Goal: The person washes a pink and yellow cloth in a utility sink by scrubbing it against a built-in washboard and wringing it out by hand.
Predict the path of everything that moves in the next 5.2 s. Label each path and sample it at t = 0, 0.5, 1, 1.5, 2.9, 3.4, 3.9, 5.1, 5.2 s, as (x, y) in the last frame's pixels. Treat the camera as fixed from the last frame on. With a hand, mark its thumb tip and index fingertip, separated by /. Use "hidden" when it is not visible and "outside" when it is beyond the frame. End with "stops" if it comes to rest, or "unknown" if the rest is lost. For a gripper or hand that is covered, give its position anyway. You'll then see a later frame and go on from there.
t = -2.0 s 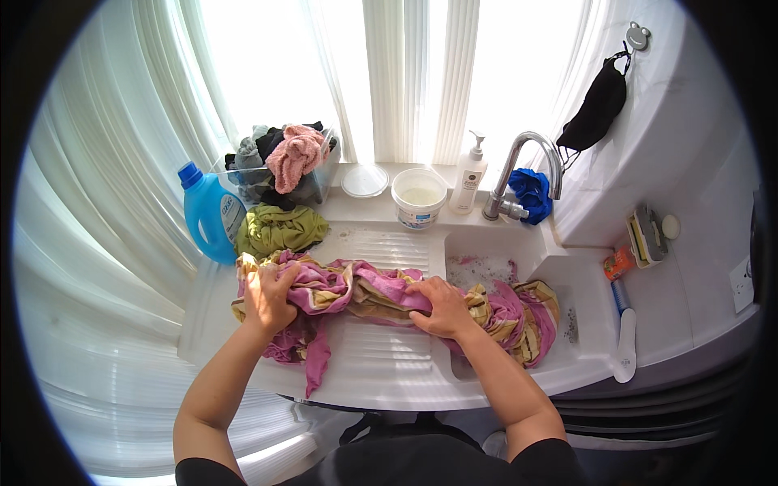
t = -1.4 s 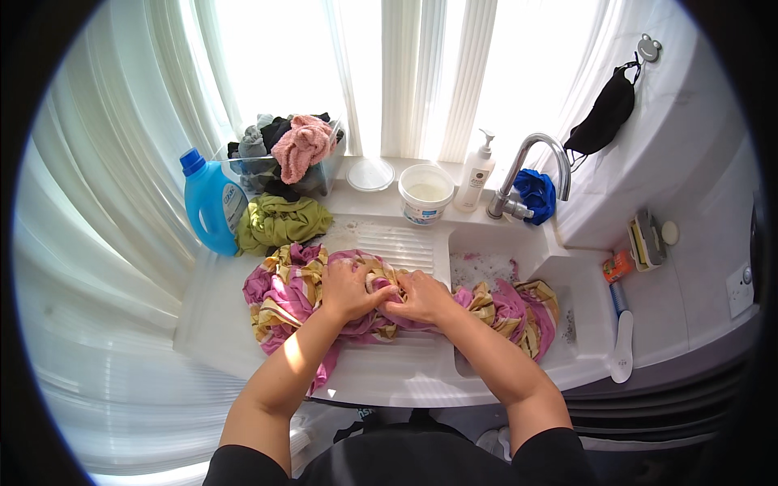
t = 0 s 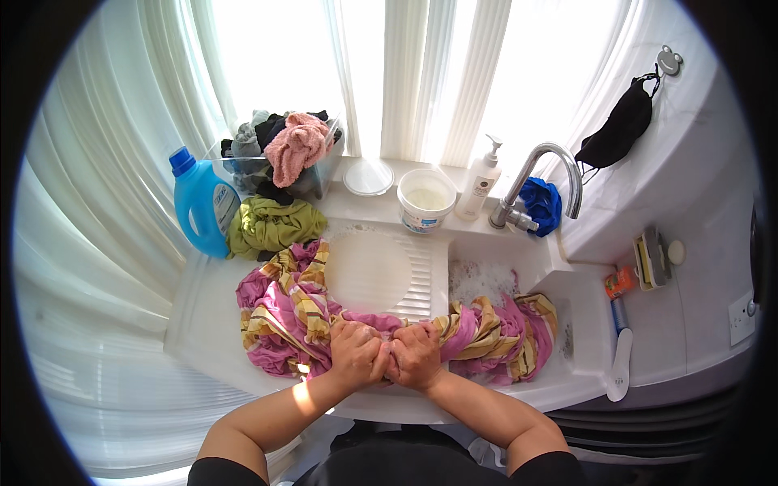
pink and yellow striped cloth: (387, 328) (384, 337) (386, 331) (389, 314) (380, 339) (381, 299) (370, 295) (392, 291) (386, 284)
left hand: (386, 345)/(378, 347) (384, 340)/(379, 325) (395, 292)/(383, 288) (378, 255)/(369, 254) (391, 347)/(380, 314) (379, 272)/(369, 266) (360, 256)/(358, 253) (389, 264)/(377, 267) (391, 250)/(379, 258)
right hand: (383, 355)/(391, 345) (386, 368)/(394, 330) (384, 317)/(401, 305) (389, 278)/(401, 268) (382, 372)/(385, 314) (372, 310)/(389, 274) (375, 267)/(389, 260) (395, 282)/(405, 266) (391, 270)/(403, 256)

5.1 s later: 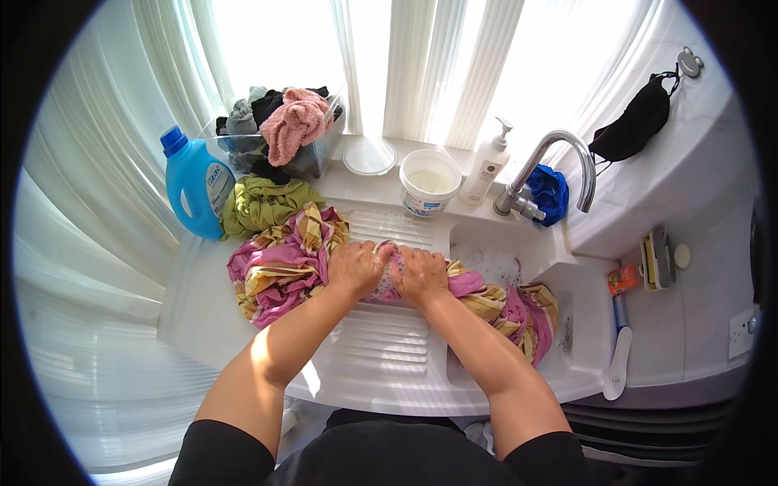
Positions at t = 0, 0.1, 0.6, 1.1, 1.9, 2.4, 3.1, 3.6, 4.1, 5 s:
pink and yellow striped cloth: (389, 277) (384, 269) (392, 283) (387, 310) (384, 309) (385, 300) (384, 309) (383, 294) (379, 277) (377, 325)
left hand: (387, 249)/(375, 252) (390, 235)/(376, 243) (390, 243)/(375, 243) (358, 308)/(345, 290) (379, 311)/(376, 283) (394, 253)/(375, 236) (379, 327)/(380, 290) (384, 277)/(370, 254) (376, 245)/(367, 240) (382, 332)/(371, 311)
right hand: (392, 268)/(403, 252) (389, 255)/(402, 241) (400, 255)/(413, 256) (424, 296)/(452, 301) (392, 313)/(390, 284) (399, 265)/(403, 251) (394, 330)/(401, 305) (390, 275)/(397, 254) (386, 252)/(402, 237) (374, 344)/(383, 315)

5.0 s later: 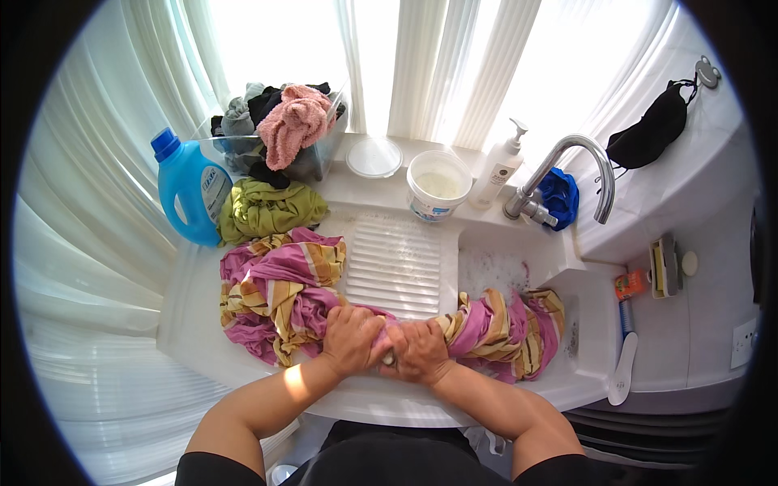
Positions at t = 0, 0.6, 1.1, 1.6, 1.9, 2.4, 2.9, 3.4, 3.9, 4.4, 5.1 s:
pink and yellow striped cloth: (385, 334) (384, 329) (382, 353) (383, 315) (380, 309) (388, 346) (389, 326) (386, 312) (391, 300) (406, 314) (438, 301)
left hand: (391, 342)/(378, 320) (384, 320)/(375, 316) (377, 375)/(371, 340) (381, 311)/(369, 305) (381, 279)/(370, 272) (382, 351)/(376, 338) (402, 346)/(386, 297) (388, 305)/(378, 302) (387, 285)/(373, 290) (401, 298)/(380, 269) (420, 281)/(404, 259)
right hand: (382, 354)/(391, 324) (391, 326)/(400, 323) (387, 384)/(397, 345) (385, 337)/(396, 301) (391, 286)/(397, 282) (387, 362)/(395, 338) (385, 354)/(398, 310) (384, 322)/(404, 304) (376, 319)/(392, 294) (461, 333)/(480, 308) (503, 316)/(513, 292)

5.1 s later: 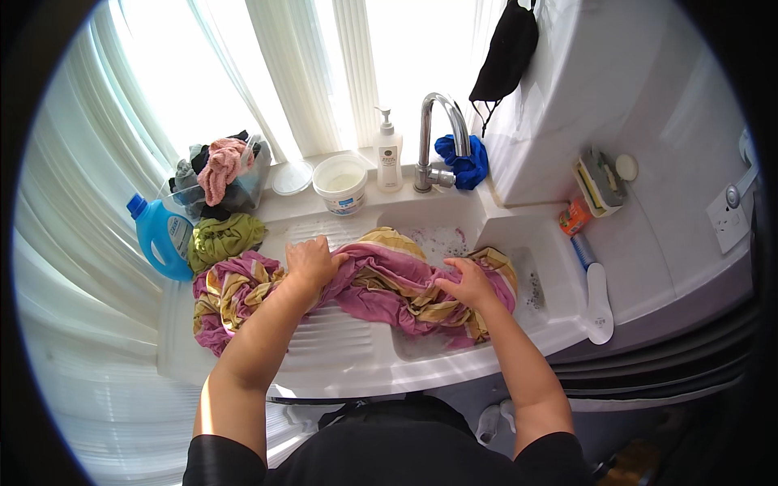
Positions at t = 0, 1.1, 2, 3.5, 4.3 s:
pink and yellow striped cloth: (371, 282) (372, 280) (405, 270) (350, 256) (311, 283)
left hand: (350, 268)/(334, 253) (311, 258)/(308, 247) (408, 239)/(398, 233) (301, 273)/(317, 248) (280, 330)/(288, 315)
right hand: (436, 282)/(444, 259) (470, 298)/(473, 263) (495, 252)/(512, 246) (394, 246)/(404, 226) (327, 277)/(353, 240)

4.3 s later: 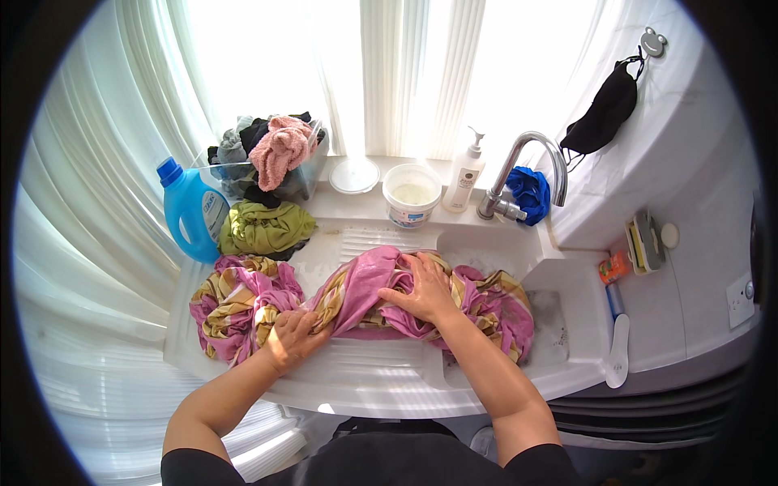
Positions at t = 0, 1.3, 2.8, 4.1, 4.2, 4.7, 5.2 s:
pink and yellow striped cloth: (362, 295) (374, 320) (372, 296) (369, 307) (369, 317) (368, 296) (368, 288)
left hand: (319, 339)/(333, 326) (383, 330)/(366, 320) (377, 253)/(355, 240) (373, 270)/(351, 262) (378, 320)/(361, 298) (368, 272)/(353, 266) (369, 257)/(354, 260)
right hand: (383, 292)/(410, 256) (385, 351)/(388, 316) (384, 263)/(391, 252) (379, 287)/(383, 271) (384, 337)/(381, 298) (376, 300)/(385, 266) (374, 295)/(385, 268)

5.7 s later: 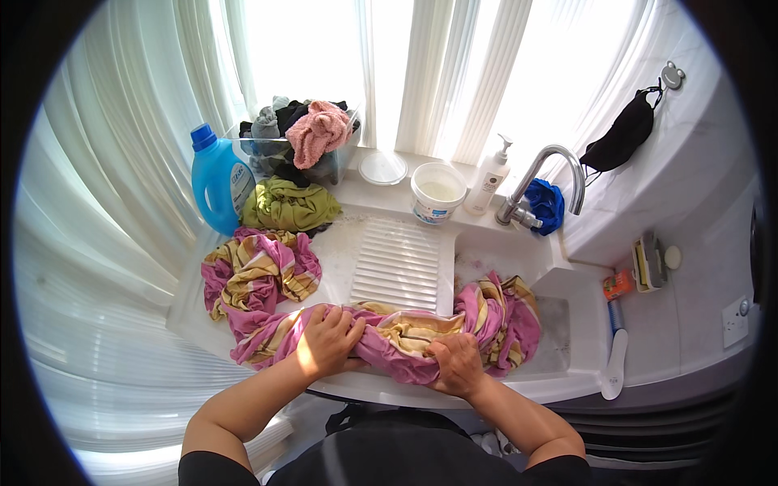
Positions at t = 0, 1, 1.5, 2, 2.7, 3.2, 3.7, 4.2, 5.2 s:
pink and yellow striped cloth: (384, 340) (378, 256) (388, 267) (392, 272) (380, 277) (385, 283) (389, 320) (388, 336) (384, 298)
left hand: (364, 358)/(361, 317) (333, 300)/(313, 273) (401, 244)/(382, 234) (401, 235)/(382, 227) (397, 241)/(378, 240) (390, 245)/(378, 233) (393, 290)/(382, 290) (397, 347)/(387, 319) (390, 280)/(368, 270)
right hand: (419, 372)/(428, 339) (416, 269)/(444, 272) (405, 241)/(413, 241) (404, 250)/(418, 241) (391, 268)/(398, 251) (402, 248)/(410, 242) (395, 306)/(401, 294) (390, 367)/(402, 324) (397, 296)/(403, 271)

